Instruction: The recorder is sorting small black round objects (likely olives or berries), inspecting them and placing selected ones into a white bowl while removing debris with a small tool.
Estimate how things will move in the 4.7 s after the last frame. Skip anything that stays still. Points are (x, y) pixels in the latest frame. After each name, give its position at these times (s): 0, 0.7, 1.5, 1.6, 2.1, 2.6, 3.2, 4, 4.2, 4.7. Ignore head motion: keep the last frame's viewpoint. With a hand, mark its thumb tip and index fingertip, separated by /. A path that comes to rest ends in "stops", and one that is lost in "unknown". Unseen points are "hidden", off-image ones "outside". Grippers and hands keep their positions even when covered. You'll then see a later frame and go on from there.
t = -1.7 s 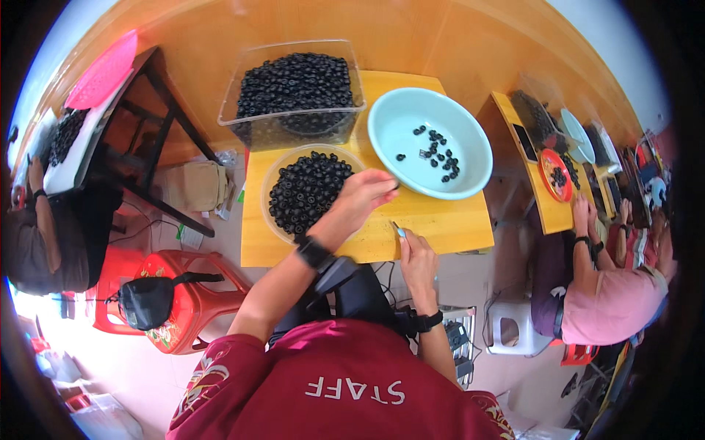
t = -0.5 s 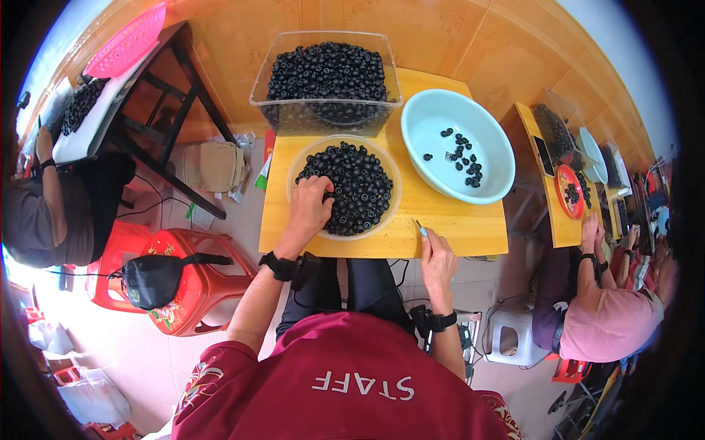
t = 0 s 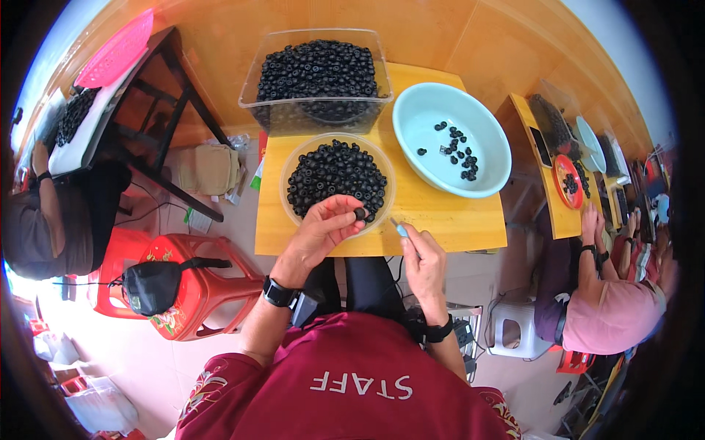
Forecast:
small knife with light blue handle: (400, 229) (376, 236) (382, 235) (401, 218) (429, 220) (429, 221) (428, 222) (382, 236) stops
small black bead: (360, 213) (366, 225) (366, 232) (367, 244) (392, 204) (446, 163) stops
left hand: (352, 214)/(356, 203) (358, 225)/(361, 215) (359, 232)/(359, 225) (358, 236)/(358, 229) (385, 204)/(383, 197) (414, 198)/(413, 190) (327, 207)/(331, 198) (362, 220)/(368, 213) stops
right hand: (407, 240)/(406, 226) (383, 246)/(384, 226) (391, 241)/(390, 222) (407, 230)/(406, 215) (431, 230)/(433, 221) (432, 230)/(434, 221) (431, 230)/(434, 221) (388, 246)/(389, 229) stops

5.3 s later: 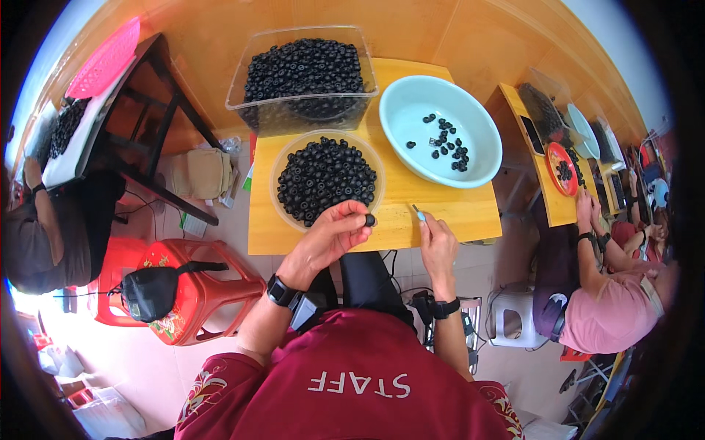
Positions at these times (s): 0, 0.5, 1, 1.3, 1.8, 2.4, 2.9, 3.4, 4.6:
small knife with light blue handle: (420, 214) (420, 216) (420, 215) (420, 215) (420, 216) (370, 232) (362, 234) (364, 233) (420, 213)
small black bead: (369, 220) (441, 169) hidden hidden hidden hidden hidden hidden hidden
small black bead: hidden hidden hidden hidden (332, 199) (350, 220) (351, 223) (353, 225) hidden
left hand: (360, 216)/(363, 210) (424, 169)/(423, 162) (312, 198)/(310, 189) (329, 199)/(321, 189) (326, 196)/(329, 190) (340, 220)/(346, 209) (341, 223)/(346, 213) (344, 225)/(346, 218) (442, 165)/(441, 153)
right hand: (423, 224)/(424, 214) (423, 224)/(424, 214) (424, 223)/(426, 214) (424, 224)/(426, 215) (422, 223)/(423, 215) (376, 242)/(374, 223) (369, 243)/(368, 221) (371, 244)/(370, 222) (424, 222)/(426, 214)

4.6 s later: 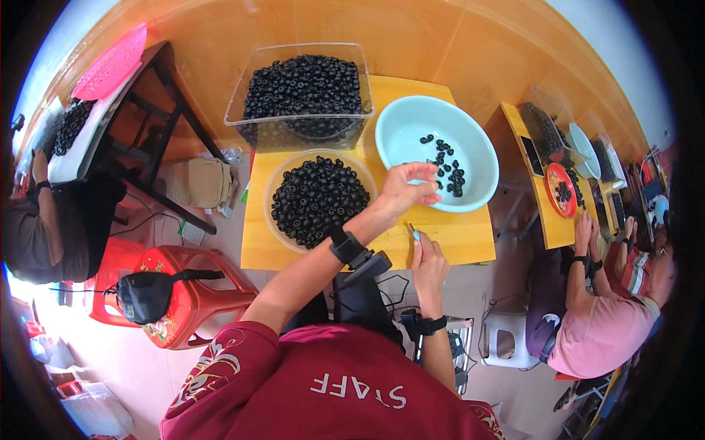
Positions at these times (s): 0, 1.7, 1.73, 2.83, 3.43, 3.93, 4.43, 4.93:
small knife with light blue handle: (414, 233) (409, 237) (405, 236) (357, 254) (395, 236) (414, 234) stops
small black bead: hidden (336, 229) (338, 229) (348, 245) (353, 281) (406, 198) hidden hidden
left hand: (436, 186)/(436, 174) (329, 223)/(336, 216) (331, 224)/(338, 217) (339, 246)/(342, 237) (344, 274)/(343, 264) (402, 195)/(398, 191) (367, 213)/(368, 207) (310, 208)/(316, 198)
right hand: (418, 242)/(421, 234) (416, 245)/(417, 235) (412, 246)/(413, 235) (364, 265)/(362, 245) (396, 250)/(394, 236) (417, 243)/(419, 235) stops

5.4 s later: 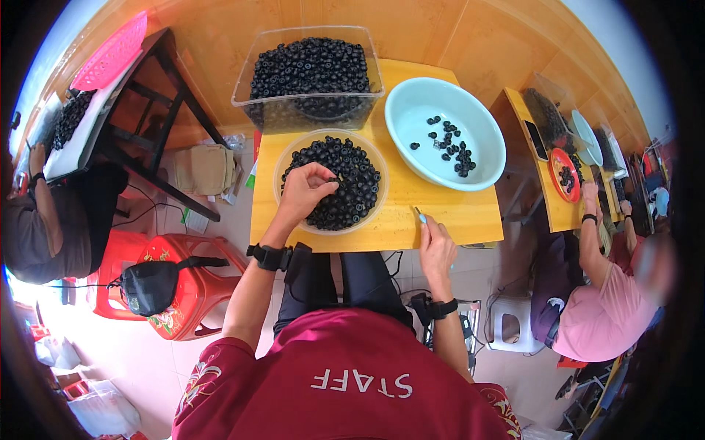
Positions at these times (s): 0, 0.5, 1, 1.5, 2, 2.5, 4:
small knife with light blue handle: (421, 217) (384, 226) (371, 228) (387, 214) (419, 217) stops
small black bead: (334, 181) (360, 213) (362, 219) (363, 235) (365, 222) hidden hidden
left hand: (333, 186)/(331, 179) (351, 210)/(358, 202) (353, 217)/(357, 209) (355, 229)/(359, 224) (357, 220)/(361, 213) (413, 170)/(405, 162) (321, 196)/(323, 188)
right hand: (426, 226)/(428, 217) (388, 237)/(389, 220) (376, 238)/(377, 220) (394, 227)/(394, 211) (423, 225)/(423, 215) stops

